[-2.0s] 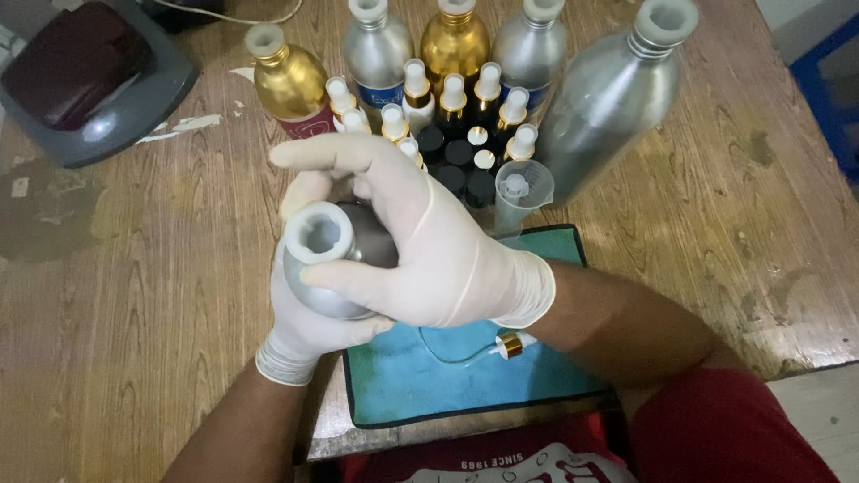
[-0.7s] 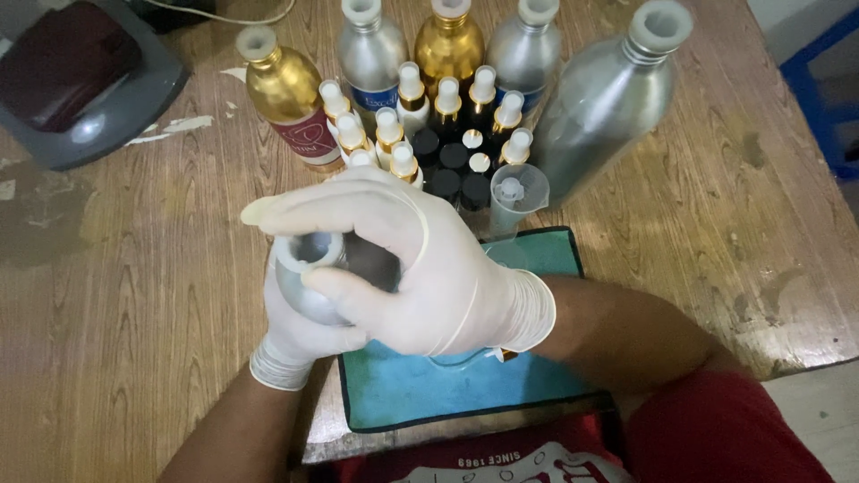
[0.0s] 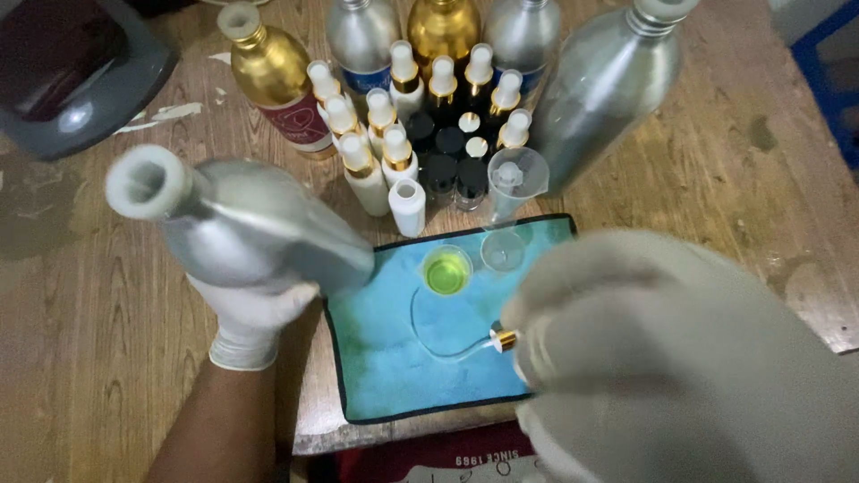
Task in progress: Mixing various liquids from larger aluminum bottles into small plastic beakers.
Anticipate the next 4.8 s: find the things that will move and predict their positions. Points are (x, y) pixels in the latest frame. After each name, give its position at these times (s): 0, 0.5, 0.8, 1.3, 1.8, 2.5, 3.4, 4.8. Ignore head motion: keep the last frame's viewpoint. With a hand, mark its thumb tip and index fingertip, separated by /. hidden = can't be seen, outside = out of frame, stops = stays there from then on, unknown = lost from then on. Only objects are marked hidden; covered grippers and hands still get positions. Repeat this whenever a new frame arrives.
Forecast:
large silver aluminum bottle: (248, 231) (215, 189) (232, 177) (239, 163) (244, 155) (252, 147) (241, 153) (241, 153)
large silver aluminum bottle: (604, 94) (604, 94) (604, 94) (604, 94) (583, 78) (576, 79) (620, 104) (621, 226)
white plastic bottle cap: (146, 182) (98, 133) (127, 114) (154, 90) (164, 80) (179, 66) (169, 76) (169, 76)
white plastic bottle cap: (666, 7) (666, 7) (666, 7) (666, 7) outside outside outside (638, 195)
left hand: (315, 286)/(216, 185) (296, 234)/(158, 184) (306, 219)/(178, 174) (310, 204)/(200, 155) (315, 198)/(201, 149) (306, 191)/(209, 139) (253, 217)/(92, 148) (633, 210)/(716, 128)

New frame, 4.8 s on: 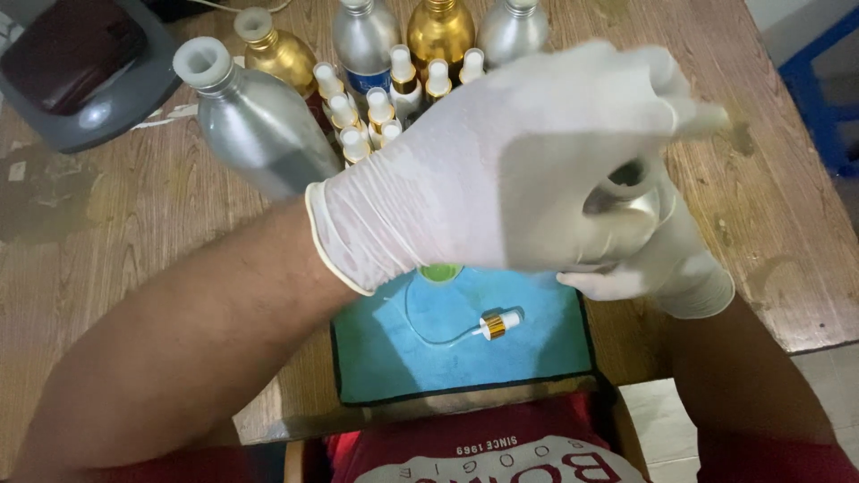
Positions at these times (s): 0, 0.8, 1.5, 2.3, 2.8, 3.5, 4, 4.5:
large silver aluminum bottle: (620, 221) (615, 225) (590, 222) (573, 222) (609, 232) (617, 238) (596, 232) (581, 237)
white plastic bottle cap: (628, 172) (628, 164) (634, 166) (609, 170) (616, 182) (571, 160) (404, 262) (418, 274)
left hand: (628, 197)/(707, 117) (624, 180)/(649, 113) (636, 298)/(642, 232) (592, 238)/(626, 155) (569, 192)/(641, 136) (567, 199)/(554, 134) (391, 287)/(394, 237) (402, 296)/(410, 252)
right hand: (571, 280)/(580, 154) (556, 279)/(555, 212) (564, 289)/(560, 183) (549, 285)/(553, 172) (561, 285)/(547, 169) (576, 287)/(581, 171) (602, 297)/(590, 162) (569, 295)/(554, 197)

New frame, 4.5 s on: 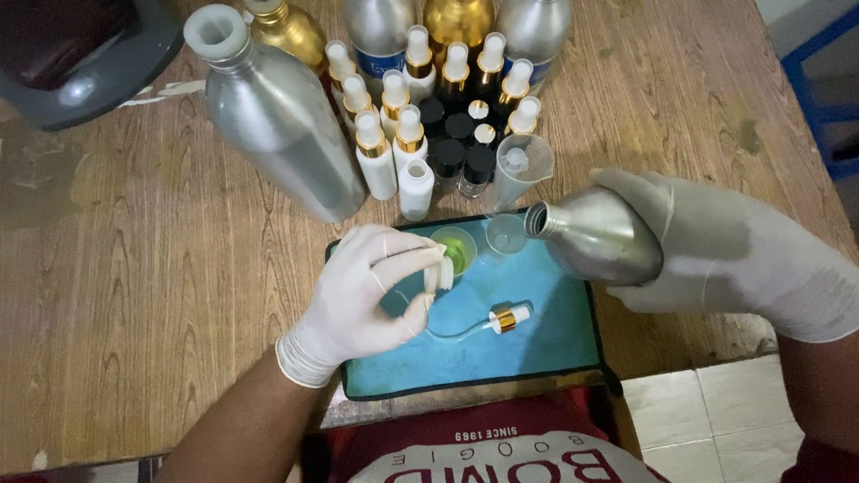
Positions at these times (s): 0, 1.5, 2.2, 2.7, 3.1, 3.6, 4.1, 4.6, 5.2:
right hand: (593, 298)/(578, 196) (615, 294)/(589, 186) (624, 293)/(597, 183) (621, 293)/(591, 176) (626, 292)/(599, 180) (615, 294)/(590, 187) (624, 293)/(599, 181) (623, 294)/(592, 202) (624, 292)/(602, 184)

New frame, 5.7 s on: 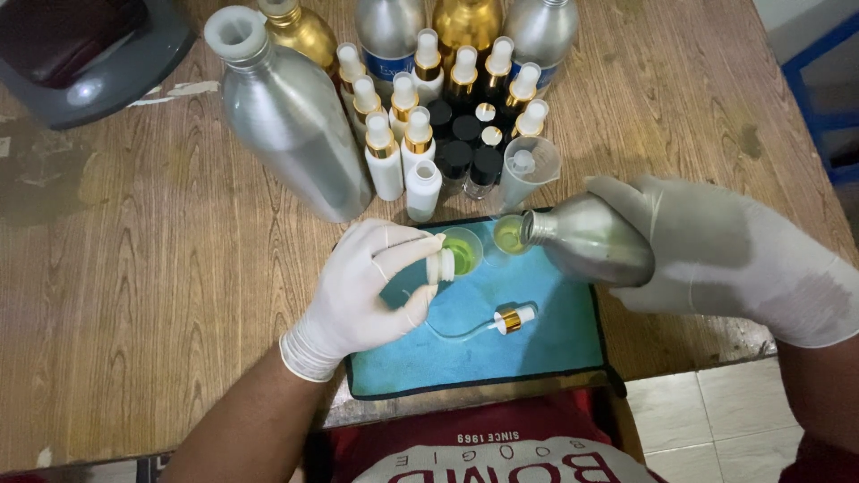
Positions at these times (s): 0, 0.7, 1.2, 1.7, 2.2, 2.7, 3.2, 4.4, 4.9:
large silver aluminum bottle: (593, 239) (633, 233) (639, 236) (644, 239) (649, 242) (657, 231) (649, 220) (661, 164) (620, 95)
white plastic bottle cap: (440, 266) (573, 230) hidden hidden hidden hidden hidden (730, 105) (696, 7)
left hand: (426, 286)/(433, 243) (539, 260)/(592, 156) (680, 221)/(643, 194) (642, 196)/(595, 189) (689, 194)/(618, 202) (658, 206)/(747, 140) (678, 228)/(776, 158) (579, 291)/(648, 209) (353, 272)/(353, 253)
right hand: (618, 294)/(592, 191) (597, 304)/(619, 163) (572, 285)/(574, 191) (571, 277)/(578, 267) (574, 276)/(569, 218) (561, 281)/(587, 155) (561, 245)/(567, 172) (648, 239)/(667, 147) (575, 139)/(667, 41)

